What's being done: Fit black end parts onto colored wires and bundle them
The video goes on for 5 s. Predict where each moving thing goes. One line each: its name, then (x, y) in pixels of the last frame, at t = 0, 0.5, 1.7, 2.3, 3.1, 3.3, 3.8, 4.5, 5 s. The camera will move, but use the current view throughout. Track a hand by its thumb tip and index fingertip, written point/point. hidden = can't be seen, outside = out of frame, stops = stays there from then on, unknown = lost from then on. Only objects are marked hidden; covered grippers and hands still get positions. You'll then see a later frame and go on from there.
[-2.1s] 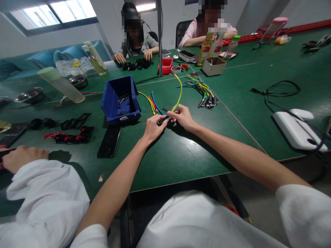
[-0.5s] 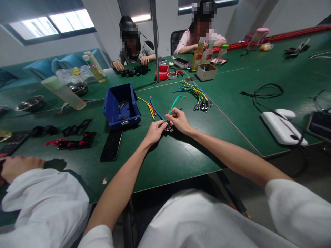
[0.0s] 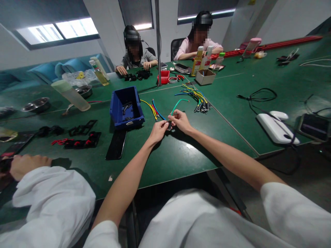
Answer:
yellow-green wire: (178, 103) (181, 103) (178, 97) (180, 98) (169, 99) (170, 101) (171, 101) (178, 86) (180, 88)
black end sleeve: (169, 123) (166, 123) (167, 122) (169, 122) hidden hidden hidden (182, 113) (185, 113)
left hand: (170, 123)/(174, 126) (167, 122)/(169, 125) (171, 122)/(170, 126) (168, 122)/(171, 125) (168, 125)/(168, 131) (169, 126)/(168, 131) (170, 125)/(171, 129) (141, 115)/(140, 111) (134, 106)/(135, 104)
right hand: (168, 117)/(172, 117) (168, 122)/(168, 115) (167, 121)/(168, 115) (167, 120)/(170, 115) (167, 121)/(169, 119) (168, 122)/(170, 119) (169, 121)/(170, 117) (181, 109)/(181, 104) (184, 108)/(184, 101)

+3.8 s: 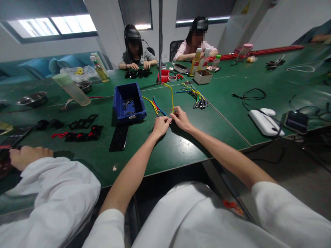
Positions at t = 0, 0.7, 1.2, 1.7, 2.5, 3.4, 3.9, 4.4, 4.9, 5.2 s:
yellow-green wire: (172, 96) (180, 83) (181, 84) (185, 82) (193, 81) (195, 85) (195, 87) (195, 88) stops
black end sleeve: hidden (182, 108) (185, 108) (188, 106) (196, 102) hidden hidden hidden hidden hidden
left hand: (171, 119)/(171, 123) (144, 108)/(143, 105) (137, 100)/(137, 99) (142, 108)/(139, 99) (140, 105)/(139, 105) stops
right hand: (171, 115)/(171, 111) (181, 104)/(182, 100) (184, 103)/(184, 97) (186, 102)/(188, 92) (195, 98)/(196, 89) (199, 98)/(200, 93) stops

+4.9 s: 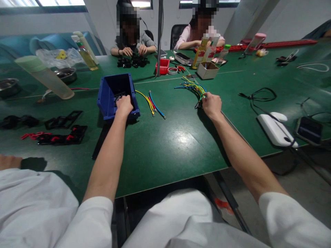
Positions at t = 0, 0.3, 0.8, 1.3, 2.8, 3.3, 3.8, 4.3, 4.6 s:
blue wire: (155, 106) (155, 106) (155, 106) (155, 106) (155, 106) (155, 106) (155, 106) (156, 104) (160, 101)
right hand: (204, 98)/(204, 95) (203, 99)/(204, 94) (202, 99)/(205, 94) (203, 97)/(206, 93) (183, 105)/(184, 105) (171, 109)/(171, 108) (160, 117)/(164, 111) (166, 113)/(165, 111) (170, 112)/(168, 112)

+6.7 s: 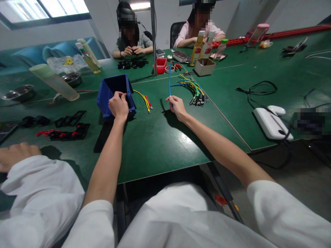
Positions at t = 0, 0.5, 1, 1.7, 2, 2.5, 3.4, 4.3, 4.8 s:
blue wire: (170, 85) (170, 88) (169, 87) (170, 88) (170, 88) (172, 88) hidden (180, 95) (182, 97)
black end sleeve: (124, 95) (123, 96) (124, 100) (146, 110) (148, 111) stops
left hand: (124, 94)/(123, 95) (125, 96)/(124, 97) (127, 99)/(127, 99) (148, 108)/(149, 111) (151, 110)/(152, 112) (153, 110)/(153, 112) stops
right hand: (168, 95)/(168, 101) (163, 102)/(166, 107) (163, 103)/(166, 107) (162, 105)/(166, 106) (164, 101)/(169, 106) (169, 99)/(173, 105) unknown

